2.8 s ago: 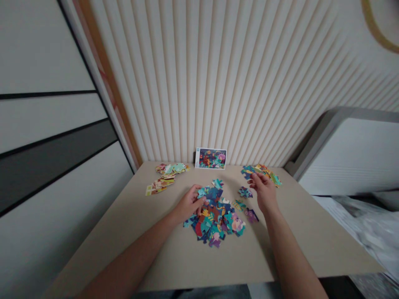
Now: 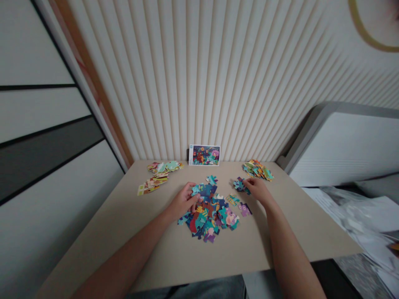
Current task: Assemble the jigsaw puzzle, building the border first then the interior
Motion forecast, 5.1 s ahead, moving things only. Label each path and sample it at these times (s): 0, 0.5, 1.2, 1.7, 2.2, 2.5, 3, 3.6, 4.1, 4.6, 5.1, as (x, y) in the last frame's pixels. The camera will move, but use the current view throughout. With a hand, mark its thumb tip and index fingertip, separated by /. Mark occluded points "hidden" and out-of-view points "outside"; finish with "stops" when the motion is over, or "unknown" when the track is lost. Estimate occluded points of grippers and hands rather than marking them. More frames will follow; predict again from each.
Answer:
navy puzzle piece: (209, 191) (209, 191) (209, 191) (209, 193) (239, 184) (239, 184) (238, 184) (238, 184) hidden hidden hidden
dark blue puzzle piece: hidden hidden hidden hidden (212, 189) (212, 189) (213, 189) (209, 189) (218, 182) (230, 182) hidden
left hand: (201, 194)/(198, 189) (201, 195)/(198, 189) (201, 195)/(198, 190) (202, 196)/(198, 190) (201, 194)/(199, 187) (199, 191)/(198, 187) stops
right hand: (242, 181)/(244, 187) (250, 175)/(248, 176) (240, 178)/(239, 179) (213, 192)/(213, 194) (243, 179)/(243, 177) (228, 183)/(226, 182) (214, 193)/(216, 186) (215, 190)/(212, 187) (223, 182)/(220, 179) (227, 180)/(226, 176) (215, 185)/(215, 181)

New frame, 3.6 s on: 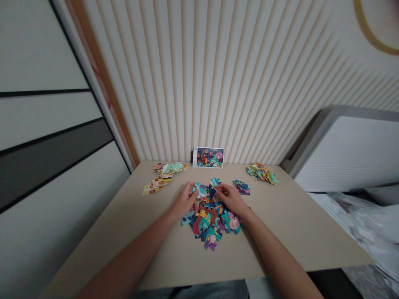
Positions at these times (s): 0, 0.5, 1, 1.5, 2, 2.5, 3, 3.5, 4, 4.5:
dark blue puzzle piece: (213, 191) (222, 185) (234, 185) hidden hidden hidden hidden hidden hidden hidden
green patterned puzzle piece: hidden hidden hidden hidden hidden hidden (237, 200) (234, 201) (238, 185) (236, 186)
right hand: (218, 192)/(215, 189) (227, 185)/(223, 181) (230, 183)/(230, 179) (219, 187)/(219, 184) (217, 190)/(217, 187) (224, 186)/(221, 182) (240, 206)/(236, 197) (240, 208)/(237, 199) (242, 182)/(241, 181) (248, 217)/(246, 208)

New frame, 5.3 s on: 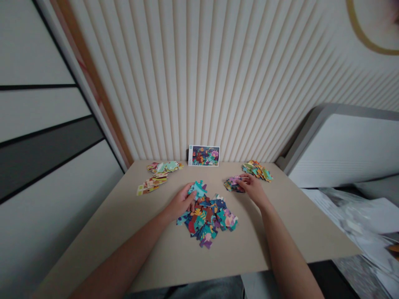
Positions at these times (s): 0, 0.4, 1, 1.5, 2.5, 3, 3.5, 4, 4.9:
white and navy puzzle piece: (219, 198) (219, 198) (222, 199) (221, 196) (232, 183) (233, 183) hidden hidden hidden
blue-violet puzzle piece: hidden hidden hidden hidden (220, 205) (220, 203) (213, 190) (204, 195) hidden
right hand: (237, 180)/(239, 179) (225, 194)/(224, 192) (228, 204)/(223, 199) (225, 200)/(218, 189) (234, 181)/(234, 178) (221, 206)/(222, 203) (218, 190)/(220, 189) (215, 198)/(214, 192) (230, 187)/(229, 184)

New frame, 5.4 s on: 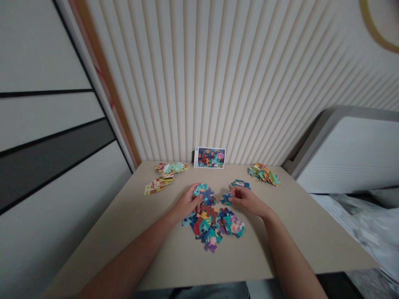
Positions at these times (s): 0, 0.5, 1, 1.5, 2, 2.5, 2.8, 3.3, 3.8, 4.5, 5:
handful of puzzle pieces: (203, 193) (203, 192) (199, 188) (198, 187) (198, 187) (203, 192) (200, 188) (197, 186) (201, 191) (197, 186) (198, 187)
blue and teal puzzle piece: (226, 199) (220, 191) (228, 189) (235, 186) hidden hidden hidden hidden hidden hidden hidden
blue and peach puzzle piece: hidden hidden (210, 201) (211, 196) (216, 188) (207, 191) (202, 185) hidden hidden hidden hidden
dark multicolored puzzle piece: hidden hidden hidden hidden (207, 202) (207, 202) (207, 202) (210, 201) (211, 191) hidden hidden
blue and orange puzzle piece: hidden hidden hidden hidden hidden hidden hidden hidden (210, 207) (211, 202) (229, 184)
right hand: (228, 200)/(231, 199) (226, 191)/(226, 187) (228, 190)/(226, 185) (215, 199)/(216, 196) (220, 190)/(221, 188) (213, 194)/(212, 193) (211, 203)/(209, 198) (215, 204)/(212, 198) (216, 192)/(219, 191) (213, 203)/(213, 197) (235, 182)/(236, 181)

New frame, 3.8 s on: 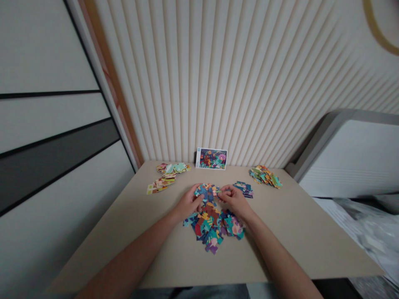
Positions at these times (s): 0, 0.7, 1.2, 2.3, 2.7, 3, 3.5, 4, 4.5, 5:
blue and orange puzzle piece: (212, 208) (213, 203) (231, 186) stops
slate blue puzzle piece: hidden hidden hidden (221, 195) (224, 188) (224, 188) (213, 194) (208, 193) hidden hidden
pink and teal puzzle piece: hidden hidden (220, 209) (220, 209) (220, 209) (220, 209) (220, 209) (219, 207) (215, 196) (209, 194)
right hand: (218, 193)/(221, 192) (214, 204)/(215, 198) (237, 183)/(238, 182) (223, 202)/(222, 194) (227, 189)/(229, 190) (227, 189)/(227, 190) (216, 196)/(218, 193) (223, 212)/(222, 200) (220, 197)/(223, 194) (227, 208)/(229, 204)

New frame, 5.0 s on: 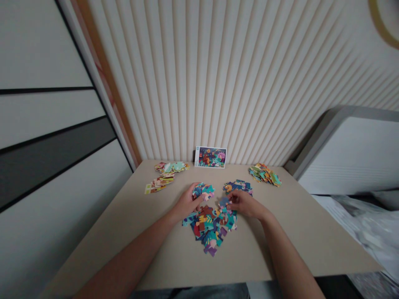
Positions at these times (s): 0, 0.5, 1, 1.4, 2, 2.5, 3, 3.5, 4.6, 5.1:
blue and lilac puzzle piece: (224, 202) (216, 191) (211, 195) hidden hidden hidden hidden hidden hidden hidden
purple and white puzzle piece: hidden hidden hidden (228, 204) (235, 184) (236, 185) (236, 185) (236, 185) (236, 185) hidden
reddish brown puzzle piece: hidden hidden hidden (208, 211) (208, 211) (209, 210) (214, 195) (209, 194) (206, 188) (205, 187)
yellow and teal puzzle piece: hidden hidden hidden hidden hidden hidden hidden hidden (215, 197) (228, 188)
left hand: (206, 195)/(203, 186) (207, 197)/(206, 188) (207, 198)/(206, 189) (205, 194)/(202, 185) (203, 192)/(200, 183) (203, 192)/(199, 183) (203, 191)/(199, 183) (207, 195)/(202, 185) (203, 191)/(199, 183) (201, 188)/(196, 181)
right hand: (227, 207)/(228, 203) (218, 193)/(222, 200) (213, 196)/(212, 190) (232, 208)/(233, 200) (237, 183)/(239, 181) (212, 223)/(210, 209) (218, 197)/(222, 193) (213, 197)/(217, 194) (219, 194)/(219, 193) (227, 193)/(227, 189)

